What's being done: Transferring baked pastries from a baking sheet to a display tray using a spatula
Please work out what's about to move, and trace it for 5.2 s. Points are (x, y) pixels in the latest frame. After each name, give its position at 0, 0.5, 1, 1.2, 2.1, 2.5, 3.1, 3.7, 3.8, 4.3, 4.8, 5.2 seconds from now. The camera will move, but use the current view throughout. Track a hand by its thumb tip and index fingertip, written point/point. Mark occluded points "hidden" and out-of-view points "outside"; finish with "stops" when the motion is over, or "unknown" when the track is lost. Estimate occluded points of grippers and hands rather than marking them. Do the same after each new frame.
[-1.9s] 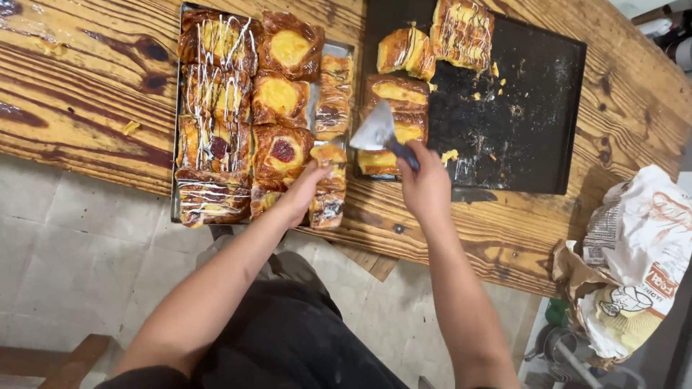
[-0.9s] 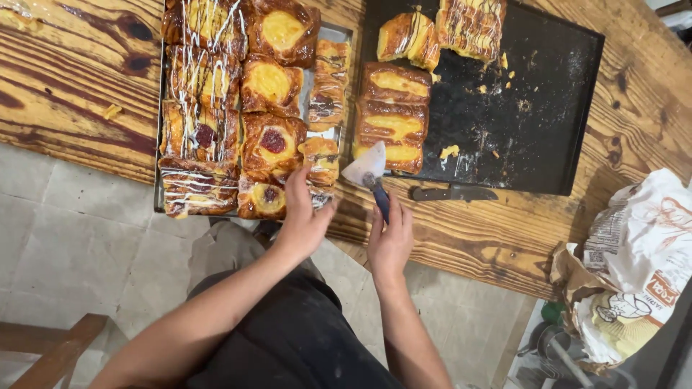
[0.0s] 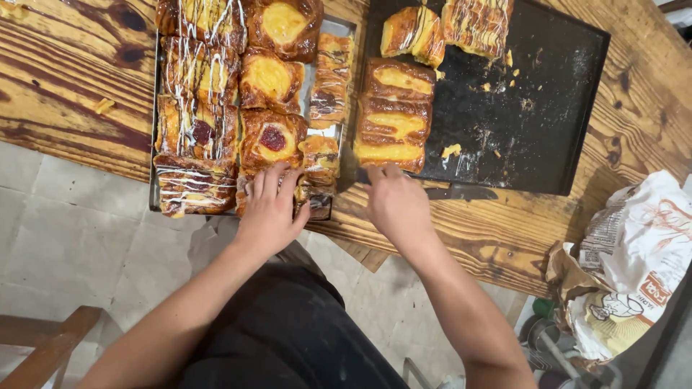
metal spatula with dark blue handle: (362, 176) (352, 177) (369, 181) (377, 187) (359, 210) stops
left hand: (304, 206)/(299, 172) (306, 195)/(303, 164) (315, 157)/(319, 150) (319, 150)/(325, 143) (289, 139)/(303, 138) (285, 140)/(296, 139) (303, 122)/(310, 85) (307, 121)/(309, 74) (293, 124)/(287, 87) (66, 294)/(68, 291) (30, 323)/(45, 323) outside
right hand: (366, 192)/(371, 177) (360, 192)/(364, 178) (382, 204)/(391, 187) (388, 212)/(397, 194) (310, 162)/(306, 141) (312, 148)/(310, 132) (335, 131)/(351, 96) (331, 120)/(339, 92) (334, 125)/(339, 99) (314, 164)/(313, 149) (31, 220)/(35, 198) outside

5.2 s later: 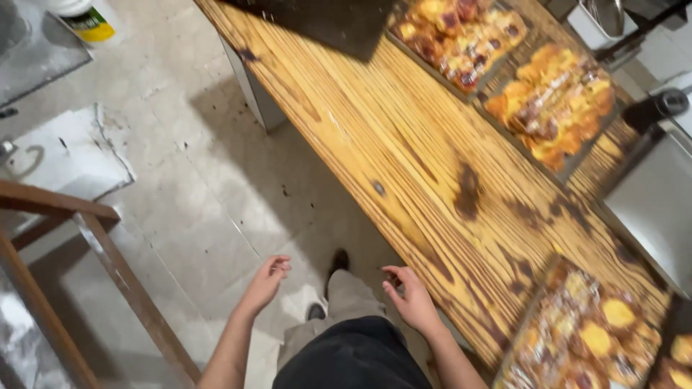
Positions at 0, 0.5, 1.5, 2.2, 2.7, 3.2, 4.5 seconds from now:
drizzled pastry strip with round jam spot: hidden outside outside hidden hidden (295, 76) (506, 322)
drizzled pastry strip with dark stripes: hidden outside outside outside outside (296, 139) outside
left hand: (281, 268)/(288, 261) (189, 161)/(201, 160) outside unknown
right hand: (386, 281)/(384, 269) (351, 97)/(354, 88) outside outside outside (310, 179)/(315, 159) outside

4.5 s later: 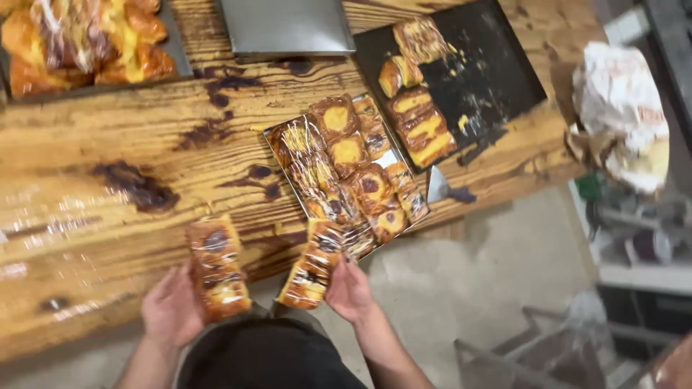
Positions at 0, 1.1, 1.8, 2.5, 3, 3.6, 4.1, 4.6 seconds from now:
drizzled pastry strip with round jam spot: (218, 267) outside outside outside outside outside stops
drizzled pastry strip with dark stripes: (313, 265) (169, 314) outside outside outside outside stops
left hand: (174, 272)/(194, 259) outside outside outside outside outside outside outside
right hand: (345, 262)/(323, 252) (172, 293)/(148, 308) outside outside outside outside (88, 370)/(106, 351) (236, 373)/(237, 360)

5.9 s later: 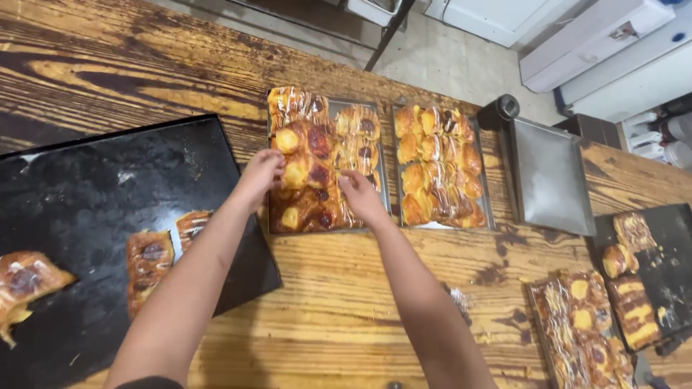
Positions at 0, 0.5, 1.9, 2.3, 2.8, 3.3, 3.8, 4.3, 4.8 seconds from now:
square custard and jam pastry slab: (304, 156) (305, 156) (305, 153) (307, 159) (311, 156) (305, 163) (307, 160) (304, 153) (363, 160)
left hand: (282, 158)/(280, 156) (287, 137)/(278, 129) (297, 146)/(285, 129) (301, 147)/(293, 126) (306, 145)/(283, 130) (306, 165)/(281, 145) (303, 175)/(280, 139) (306, 155)/(277, 131) (355, 143)/(342, 139)
right hand: (341, 182)/(342, 176) (327, 143)/(327, 137) (329, 149)/(329, 139) (334, 153)/(334, 140) (337, 155)/(335, 143) (331, 158)/(327, 147) (336, 160)/(331, 149) (330, 144)/(324, 133) (392, 154)/(388, 146)

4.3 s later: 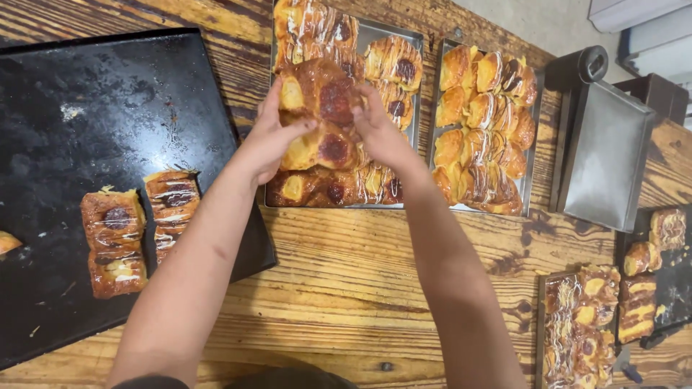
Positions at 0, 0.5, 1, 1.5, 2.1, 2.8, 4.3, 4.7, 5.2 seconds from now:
drizzled pastry strip with round jam spot: (114, 243) (114, 243) (114, 243) (125, 238) (126, 236) (72, 245) (312, 161) stops
drizzled pastry strip with dark stripes: (173, 211) (173, 211) (173, 211) (158, 234) (169, 236) (203, 218) (317, 113) (328, 110) (312, 114)
square custard and jam pastry slab: (320, 115) (394, 128) (385, 132) stops
left hand: (323, 125)/(286, 79) (391, 110)/(373, 96) (277, 238)/(281, 218) (129, 280)/(105, 277) (109, 262)/(105, 252) outside/(39, 250) (297, 137)/(288, 112) (287, 138)/(293, 90) (193, 180)/(184, 132)
right hand: (356, 107)/(350, 89) (434, 125)/(429, 111) (395, 140)/(400, 115) (168, 189)/(184, 171) (170, 206)/(181, 193) (236, 202)/(215, 180) (349, 94)/(362, 95) (353, 100)/(360, 83) (369, 153)/(381, 140)

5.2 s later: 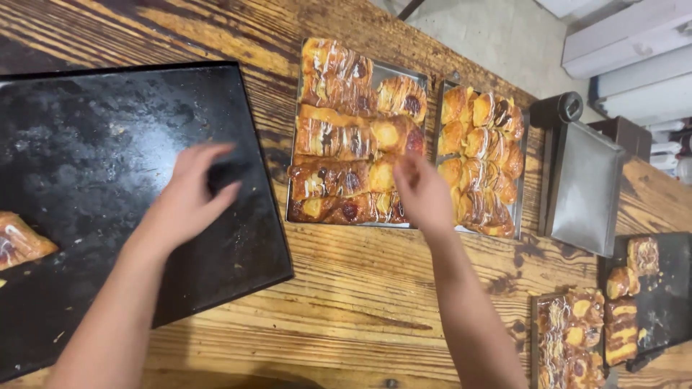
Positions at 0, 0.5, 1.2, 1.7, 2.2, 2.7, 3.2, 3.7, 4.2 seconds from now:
curved drizzled jam pastry: (19, 241) (19, 241) outside (222, 143) (340, 98) (340, 101) (340, 101) hidden hidden
left hand: (235, 189)/(231, 146) outside outside (177, 131)/(175, 125) (328, 72)/(318, 63) (293, 117)/(293, 107) (275, 340)/(285, 331) outside outside
right hand: (390, 173)/(399, 162) (158, 274)/(153, 246) (7, 261)/(31, 240) (258, 151)/(266, 138) (359, 102)/(365, 97) (389, 165)/(392, 157) outside/(395, 385) outside outside

